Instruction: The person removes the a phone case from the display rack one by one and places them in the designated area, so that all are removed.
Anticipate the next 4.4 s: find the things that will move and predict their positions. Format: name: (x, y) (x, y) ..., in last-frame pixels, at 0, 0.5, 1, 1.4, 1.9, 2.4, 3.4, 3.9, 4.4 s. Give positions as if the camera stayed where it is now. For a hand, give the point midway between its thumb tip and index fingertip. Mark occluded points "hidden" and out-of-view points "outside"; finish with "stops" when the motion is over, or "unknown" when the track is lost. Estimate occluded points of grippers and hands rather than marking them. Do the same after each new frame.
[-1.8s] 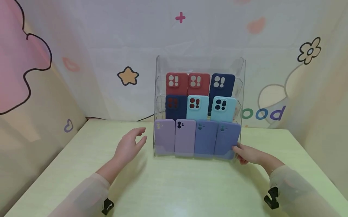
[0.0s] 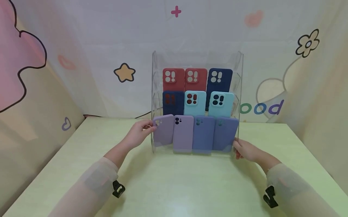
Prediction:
light purple phone case: (163, 131) (162, 131) (162, 125) (158, 124) (154, 129) (147, 133) (133, 142) (124, 145) (116, 148)
left hand: (159, 127) (159, 124) (158, 120) (153, 119) (150, 122) (144, 124) (130, 129) (122, 130) (116, 132)

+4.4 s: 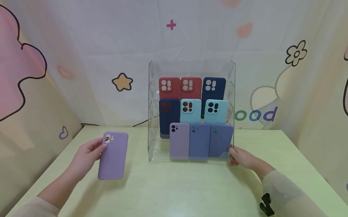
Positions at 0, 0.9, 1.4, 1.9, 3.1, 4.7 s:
light purple phone case: (113, 156) (104, 161) (98, 165) (91, 169) (83, 178) (78, 182)
left hand: (113, 139) (107, 143) (103, 145) (97, 149) (92, 157) unknown

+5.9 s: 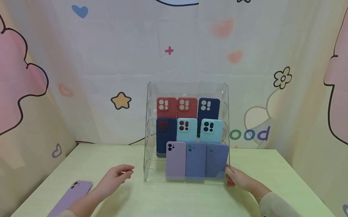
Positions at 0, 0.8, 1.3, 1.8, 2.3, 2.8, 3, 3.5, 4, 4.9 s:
light purple phone case: (176, 160) (176, 160) (176, 160) (176, 160) (176, 160) (176, 160) (176, 160) (176, 162) (174, 156) (168, 163)
left hand: (138, 165) (160, 157) (163, 153) (165, 150) (166, 148) (167, 149) (168, 150) (172, 157) (171, 152) (165, 156)

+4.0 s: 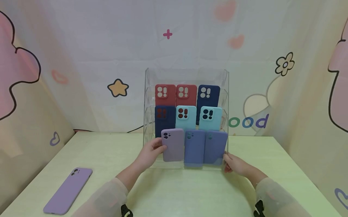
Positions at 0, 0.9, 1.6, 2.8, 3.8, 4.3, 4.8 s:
light purple phone case: (173, 145) (167, 152) (154, 158) (135, 167) (114, 177) (104, 185) (98, 193)
left hand: (169, 141) (164, 145) (152, 150) (134, 154) (115, 163) (106, 170) (102, 176)

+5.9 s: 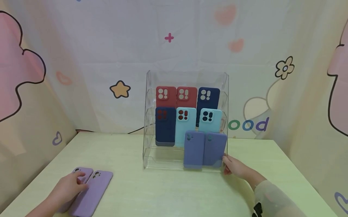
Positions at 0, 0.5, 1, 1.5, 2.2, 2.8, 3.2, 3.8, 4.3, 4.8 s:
periwinkle blue phone case: (194, 149) (194, 149) (194, 149) (194, 149) (194, 149) (194, 149) (194, 149) (197, 151) (192, 149) (182, 149)
left hand: (95, 175) (93, 170) (111, 161) (135, 157) (157, 153) (175, 149) (184, 143) (189, 143) (186, 144) (177, 144)

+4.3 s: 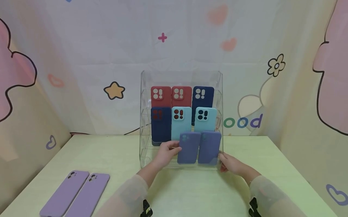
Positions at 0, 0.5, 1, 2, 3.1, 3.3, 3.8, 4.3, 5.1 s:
periwinkle blue phone case: (189, 148) (179, 148) (173, 157) (151, 171) (126, 192) (122, 195) (114, 197) stops
left hand: (183, 143) (174, 144) (168, 151) (147, 162) (125, 181) (121, 182) (115, 183) (110, 181) (142, 161)

